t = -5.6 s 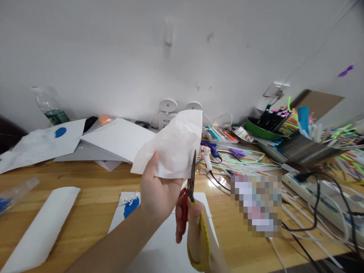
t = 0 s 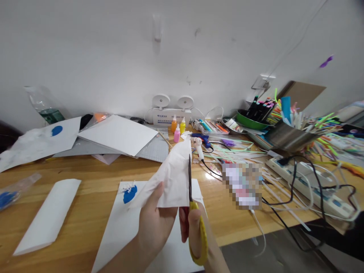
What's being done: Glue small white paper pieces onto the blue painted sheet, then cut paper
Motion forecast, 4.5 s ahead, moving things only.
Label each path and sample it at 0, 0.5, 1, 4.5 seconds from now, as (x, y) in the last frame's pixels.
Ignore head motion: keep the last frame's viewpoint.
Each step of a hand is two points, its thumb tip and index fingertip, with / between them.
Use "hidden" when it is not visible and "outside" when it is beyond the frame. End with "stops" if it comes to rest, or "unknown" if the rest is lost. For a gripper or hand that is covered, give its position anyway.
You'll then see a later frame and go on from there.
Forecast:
red and yellow handled scissors: (191, 203) (191, 204) (192, 203) (193, 230)
thin white tissue paper sheet: (172, 178) (172, 179) (173, 184) (148, 213)
left hand: (165, 182)/(173, 174) (164, 183)/(169, 173) (168, 188)/(176, 182) (176, 184)/(163, 192)
right hand: (194, 212)/(182, 221) (194, 212)/(181, 221) (198, 210)/(181, 220) (201, 250)/(187, 254)

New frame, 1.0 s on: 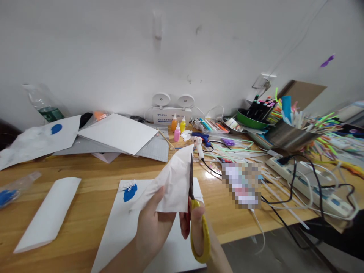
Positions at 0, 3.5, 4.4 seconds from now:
red and yellow handled scissors: (192, 202) (194, 228) (197, 226)
thin white tissue paper sheet: (173, 182) (149, 211) (153, 207)
left hand: (169, 186)/(176, 181) (176, 183)/(163, 190) (181, 179)/(169, 190)
right hand: (198, 209)/(181, 218) (202, 248)/(187, 252) (181, 239)/(194, 252)

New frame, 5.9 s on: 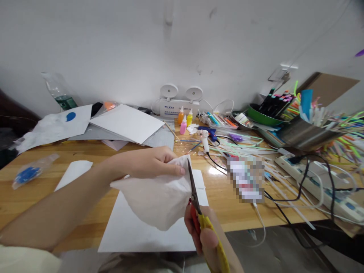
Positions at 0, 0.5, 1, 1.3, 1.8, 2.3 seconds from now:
thin white tissue paper sheet: (159, 195) (159, 194) (156, 193) (157, 193) (157, 188) (158, 188)
left hand: (188, 172)/(175, 183) (189, 168)/(180, 179) (187, 171)/(181, 183) (188, 165)/(175, 177) (188, 161)/(174, 173) (186, 161)/(175, 172)

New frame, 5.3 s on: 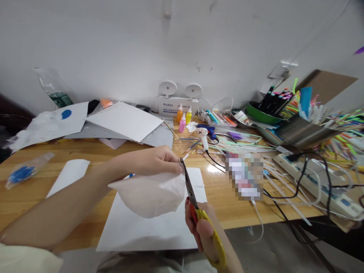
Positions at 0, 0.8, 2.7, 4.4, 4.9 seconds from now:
red and yellow handled scissors: (197, 209) (191, 203) (218, 163) (177, 206) (180, 204)
thin white tissue paper sheet: (154, 193) (151, 191) (168, 182) (169, 151) (172, 153)
left hand: (185, 171)/(177, 182) (182, 174)/(175, 185) (150, 182)/(166, 187) (161, 156)/(173, 146) (162, 157)/(177, 148)
right hand: (191, 216)/(193, 228) (191, 211)/(184, 223) (192, 161)/(195, 166) (164, 212)/(161, 197) (165, 209)/(166, 209)

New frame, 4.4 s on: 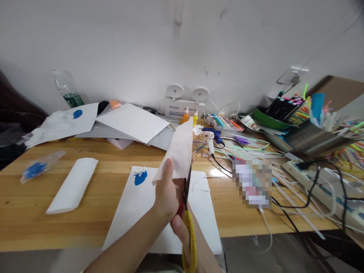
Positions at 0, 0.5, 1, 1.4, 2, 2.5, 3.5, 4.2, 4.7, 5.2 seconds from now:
red and yellow handled scissors: (186, 209) (189, 207) (191, 208) (191, 210) (190, 210) (192, 211) (192, 212) (192, 213) (189, 213) (185, 213)
thin white tissue paper sheet: (178, 153) (181, 155) (182, 156) (182, 156) (180, 157) (181, 157) (183, 159) (181, 159) (184, 163) (182, 164)
left hand: (170, 158)/(182, 149) (172, 159)/(186, 151) (173, 159)/(186, 152) (173, 159)/(185, 151) (172, 159)/(185, 151) (173, 158)/(186, 150) (174, 162)/(189, 154) (175, 162)/(184, 152) (177, 167)/(188, 157) (178, 166)/(191, 161)
right hand: (174, 214)/(169, 198) (174, 211)/(173, 212) (182, 211)/(177, 215) (189, 217)/(177, 222) (187, 220)/(174, 223) (195, 219)/(177, 223) (194, 227)/(181, 229) (186, 219)/(185, 236) unknown

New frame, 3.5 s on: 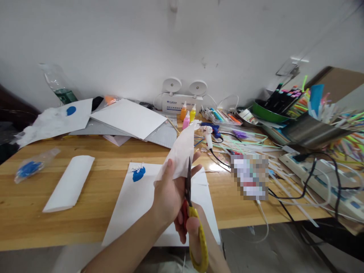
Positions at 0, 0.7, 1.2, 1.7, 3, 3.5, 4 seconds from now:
red and yellow handled scissors: (190, 206) (191, 207) (187, 207) (183, 207) hidden (190, 206) (189, 207)
thin white tissue paper sheet: (180, 154) (178, 154) (181, 158) (179, 159) (180, 162) (181, 168) (179, 170)
left hand: (171, 157)/(186, 149) (172, 157)/(181, 147) (174, 162)/(185, 151) (175, 162)/(189, 156) (174, 163)/(191, 160) (175, 169)/(188, 162) (174, 169)/(187, 164)
right hand: (192, 221)/(179, 224) (184, 214)/(183, 230) unknown

